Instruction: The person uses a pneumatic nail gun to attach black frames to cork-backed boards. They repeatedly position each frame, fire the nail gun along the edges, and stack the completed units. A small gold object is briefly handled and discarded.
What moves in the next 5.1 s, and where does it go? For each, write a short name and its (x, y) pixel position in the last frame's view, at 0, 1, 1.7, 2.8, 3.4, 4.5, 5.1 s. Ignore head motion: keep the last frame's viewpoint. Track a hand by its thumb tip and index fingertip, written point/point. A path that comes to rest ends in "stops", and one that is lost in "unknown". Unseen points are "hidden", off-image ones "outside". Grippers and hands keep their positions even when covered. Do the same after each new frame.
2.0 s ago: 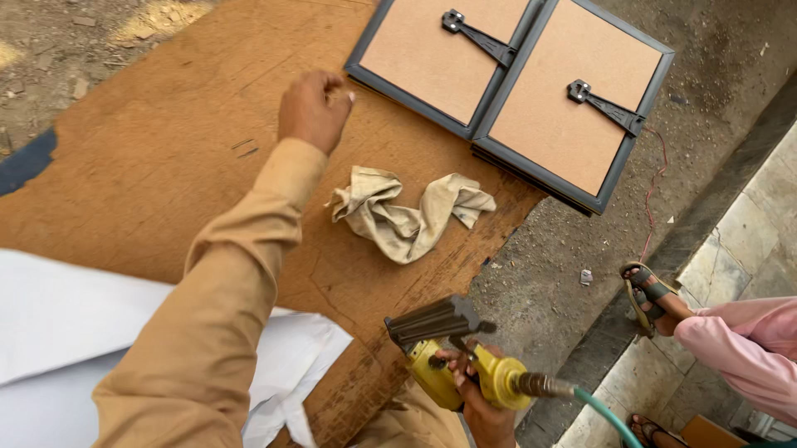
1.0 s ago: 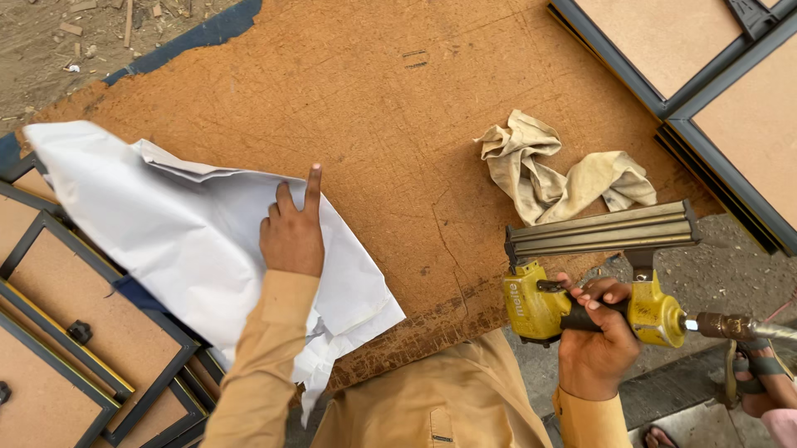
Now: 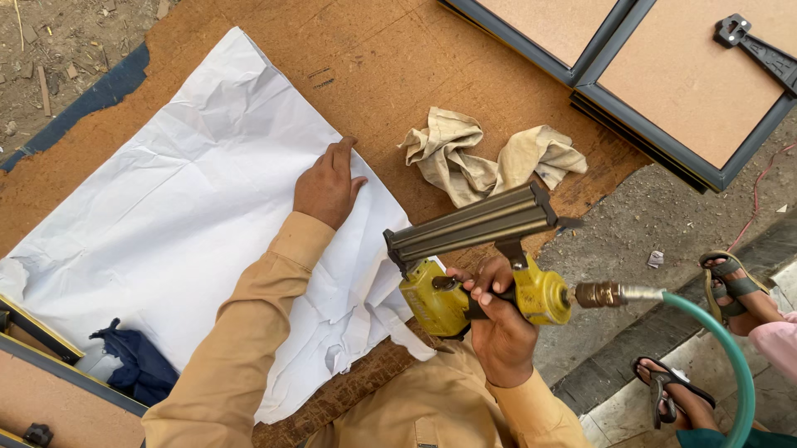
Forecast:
yellow pneumatic nail gun: (479, 268) (465, 232) (474, 252) (554, 352) (415, 317) (310, 163) (240, 281)
black picture frame with backing board and stand: (550, 22) outside (332, 82) (241, 257) (242, 268) (289, 264) (260, 283)
left hand: (365, 182)/(350, 144) outside (314, 171)/(308, 145) (177, 310)/(194, 279) (226, 245)/(195, 239) (294, 176)/(275, 168) (244, 275)/(211, 269)
right hand: (484, 297)/(498, 288) (468, 247)/(486, 242) (475, 267)/(492, 261) (550, 376)/(567, 376) (414, 332)/(423, 331) (328, 185)/(321, 165) (254, 299)/(247, 291)

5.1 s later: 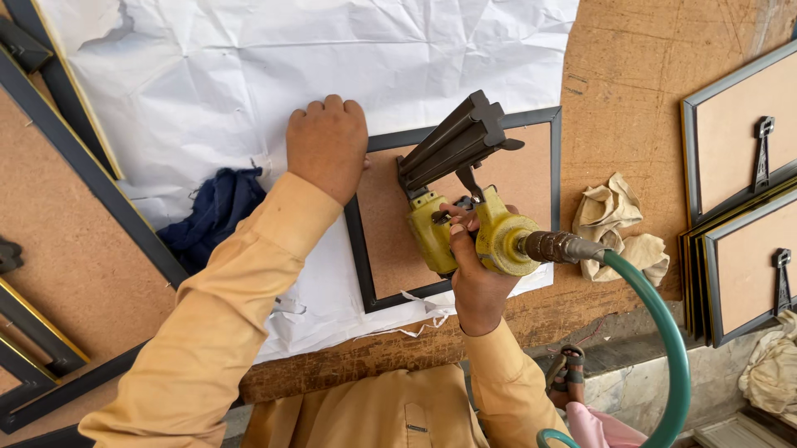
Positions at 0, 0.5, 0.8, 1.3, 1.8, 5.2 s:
yellow pneumatic nail gun: (463, 199) (442, 187) (450, 246) (427, 261) (512, 302) (539, 249)
black picture frame with backing board and stand: (455, 209) (450, 209) (448, 210) (451, 195) (443, 205) (434, 234)
left hand: (363, 164)/(344, 131) (346, 139)/(339, 124) (380, 255)/(350, 266) (354, 247)/(348, 252) (416, 172)/(398, 154) (388, 195)/(370, 199)
right hand: (454, 224)/(476, 218) (441, 225)/(466, 199) (451, 260)/(460, 249) (431, 279)/(440, 258) (510, 326)/(529, 321) (539, 268)/(551, 270)

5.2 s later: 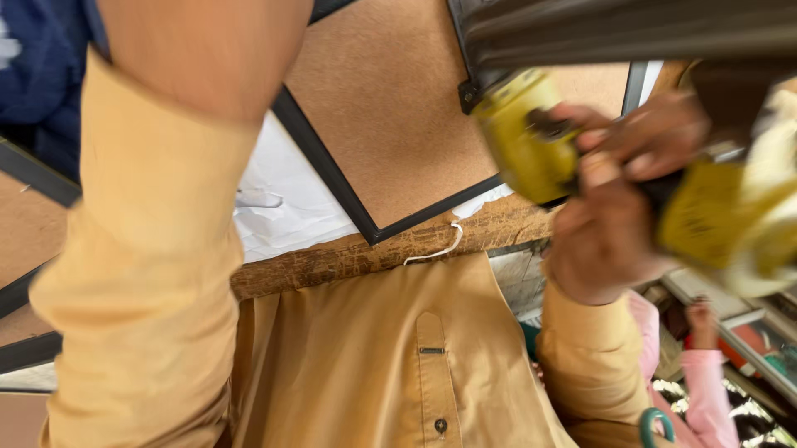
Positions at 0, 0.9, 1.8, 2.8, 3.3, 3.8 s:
yellow pneumatic nail gun: (610, 131) (539, 93) (406, 151) (651, 226) (641, 241) (646, 267)
black picture frame with backing board and stand: (430, 100) (400, 103) (398, 143) outside hidden hidden
left hand: (357, 15)/(325, 22) outside/(239, 9) (294, 138)/(255, 151) outside unknown
right hand: (600, 164)/(625, 168) (527, 135)/(564, 128) (414, 189)/(413, 139) (655, 267)/(675, 273) (626, 270)/(651, 276) (632, 296)/(656, 295)

